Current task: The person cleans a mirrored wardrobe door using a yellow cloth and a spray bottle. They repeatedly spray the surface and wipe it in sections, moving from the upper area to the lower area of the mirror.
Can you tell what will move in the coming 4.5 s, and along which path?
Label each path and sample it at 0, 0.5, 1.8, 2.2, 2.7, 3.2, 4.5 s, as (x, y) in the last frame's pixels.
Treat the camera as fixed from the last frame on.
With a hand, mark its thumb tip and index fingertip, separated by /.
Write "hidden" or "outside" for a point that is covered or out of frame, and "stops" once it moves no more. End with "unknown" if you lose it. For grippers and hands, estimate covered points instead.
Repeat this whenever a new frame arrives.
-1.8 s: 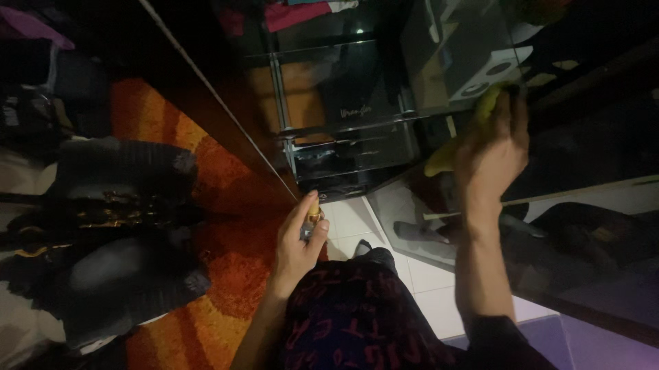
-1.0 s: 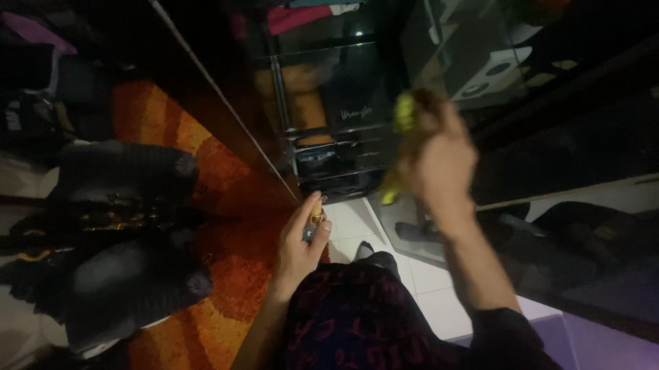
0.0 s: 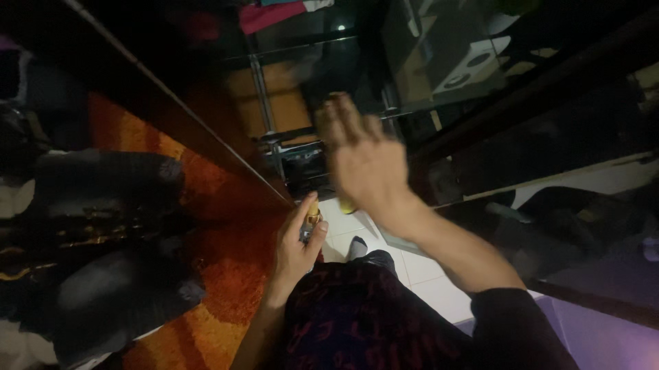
yellow cleaning cloth: (335, 154) (448, 135) (347, 166) (331, 169) (454, 133) (299, 173) (451, 129)
small clear spray bottle with gold top: (310, 223) (308, 226) (299, 227) (299, 227) (301, 228) (296, 235) (310, 231)
right hand: (346, 147)/(340, 111) (454, 115)/(470, 83) (352, 151)/(366, 132) (340, 151)/(330, 106) (470, 119)/(490, 82) (315, 159)/(307, 108) (461, 131)/(498, 93)

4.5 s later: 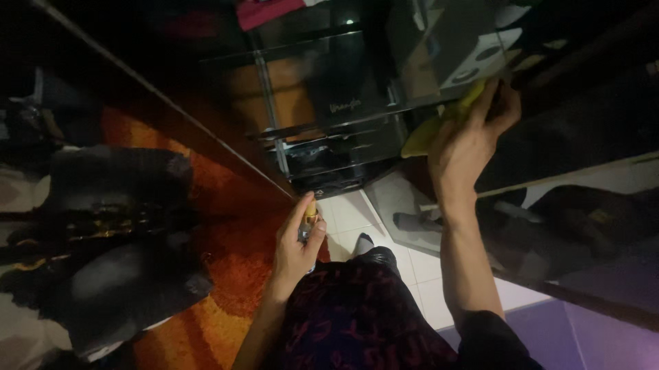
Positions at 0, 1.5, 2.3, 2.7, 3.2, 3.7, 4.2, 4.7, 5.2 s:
yellow cleaning cloth: (448, 121) (446, 129) (317, 132) (407, 134) (450, 126) (393, 79) (478, 55) (350, 75) (457, 55)
small clear spray bottle with gold top: (307, 224) (285, 195) (296, 172) (287, 169) (293, 168) stops
left hand: (323, 223)/(310, 194) (306, 197)/(276, 156) (314, 172)/(284, 126) (310, 170)/(276, 127) (313, 170)/(280, 123) stops
right hand: (459, 123)/(495, 82) (456, 124)/(478, 89) (329, 157)/(315, 118) (426, 137)/(423, 95) (473, 105)/(484, 77) (377, 104)/(367, 77) (453, 56)/(458, 30) (314, 96)/(313, 63) (438, 63)/(445, 17)

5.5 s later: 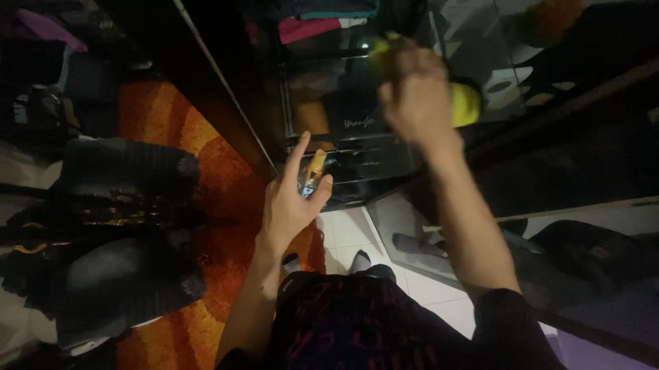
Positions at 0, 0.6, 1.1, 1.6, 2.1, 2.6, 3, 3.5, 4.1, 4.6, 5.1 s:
yellow cleaning cloth: (427, 82) (474, 67) (365, 112) (467, 36) (408, 110) (413, 61) (394, 112) (370, 76) (330, 106) (327, 75) (342, 118)
small clear spray bottle with gold top: (313, 175) (309, 174) (310, 174) (314, 173) (309, 173) (311, 174) (308, 173) (308, 174) (304, 178) (305, 181) (298, 178)
left hand: (329, 181)/(304, 133) (326, 180)/(299, 131) (328, 179)/(304, 133) (329, 180)/(305, 131) (327, 178)/(302, 131) (327, 179)/(304, 133) (324, 179)/(301, 132) (324, 179)/(301, 131) (322, 184)/(300, 141) (323, 184)/(300, 137) (319, 179)/(288, 135)
right hand: (388, 86)/(402, 49) (450, 75)/(461, 45) (349, 134)/(341, 107) (437, 36)/(451, 15) (389, 120)/(387, 92) (381, 65)/(383, 41) (375, 127)/(370, 111) (345, 85)/(340, 62) (303, 127)/(288, 112) (290, 86)/(284, 47) (317, 134)/(310, 104)

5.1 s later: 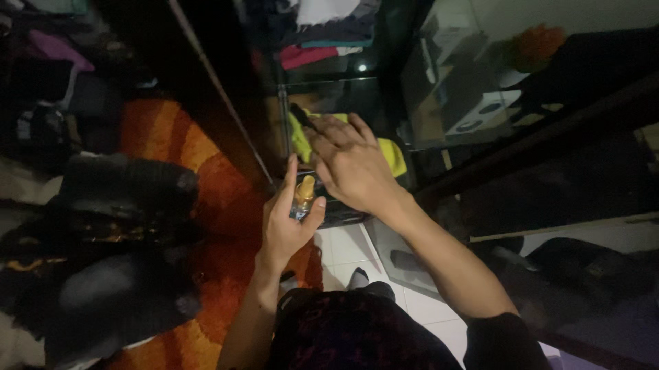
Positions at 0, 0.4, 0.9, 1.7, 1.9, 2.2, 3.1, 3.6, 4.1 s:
yellow cleaning cloth: (346, 142) (425, 107) (341, 130) (335, 117) (339, 138) (440, 111) (454, 84) (378, 133) (462, 49)
right hand: (322, 157)/(315, 129) (385, 107)/(388, 74) (319, 149)/(308, 122) (307, 128)/(300, 98) (318, 154)/(310, 130) (414, 109)/(416, 87) (439, 86)/(435, 79) (359, 148)/(351, 123) (440, 41)/(446, 32)

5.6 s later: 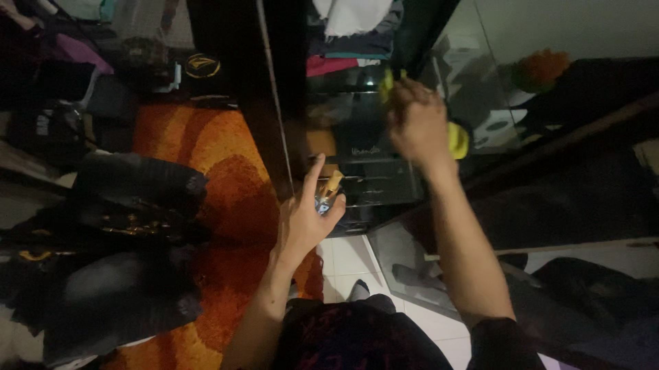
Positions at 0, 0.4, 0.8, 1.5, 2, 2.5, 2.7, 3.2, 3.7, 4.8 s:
yellow cleaning cloth: (424, 115) (368, 123) (376, 138) (431, 118) (374, 137) (459, 111) (400, 109) (454, 135) (387, 114) (391, 123)
right hand: (395, 111)/(397, 85) (337, 123)/(334, 98) (357, 156)/(351, 141) (402, 112)/(403, 94) (355, 152)/(344, 129) (429, 100)/(430, 84) (371, 109)/(370, 92) (430, 133)/(427, 122) (362, 116)/(359, 101) (364, 123)/(363, 105)

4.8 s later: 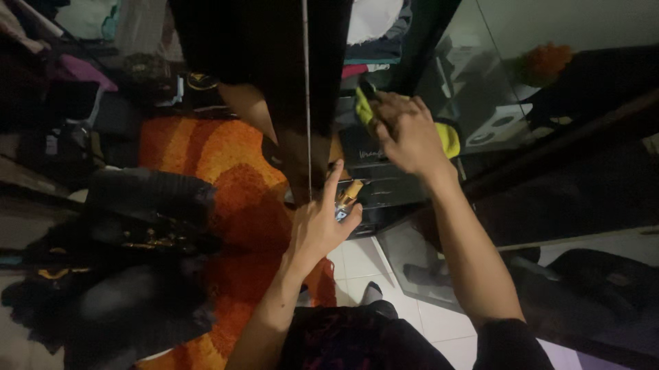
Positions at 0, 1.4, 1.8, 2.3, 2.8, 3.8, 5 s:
yellow cleaning cloth: (406, 123) (487, 92) (451, 97) (432, 148) (479, 119) (459, 115) (392, 108)
small clear spray bottle with gold top: (347, 201) (349, 209) (351, 206) (349, 204) (355, 210) (353, 209) (341, 232)
left hand: (357, 207)/(335, 158) (360, 214)/(332, 169) (363, 208)/(333, 172) (362, 206)/(336, 173) (368, 214)/(337, 172) (365, 215)/(338, 171) (361, 235)/(338, 193)
right hand: (379, 125)/(377, 108) (471, 84)/(467, 69) (421, 93)/(417, 82) (409, 159)/(397, 137) (447, 114)/(444, 95) (429, 113)/(423, 96) (370, 114)/(364, 97)

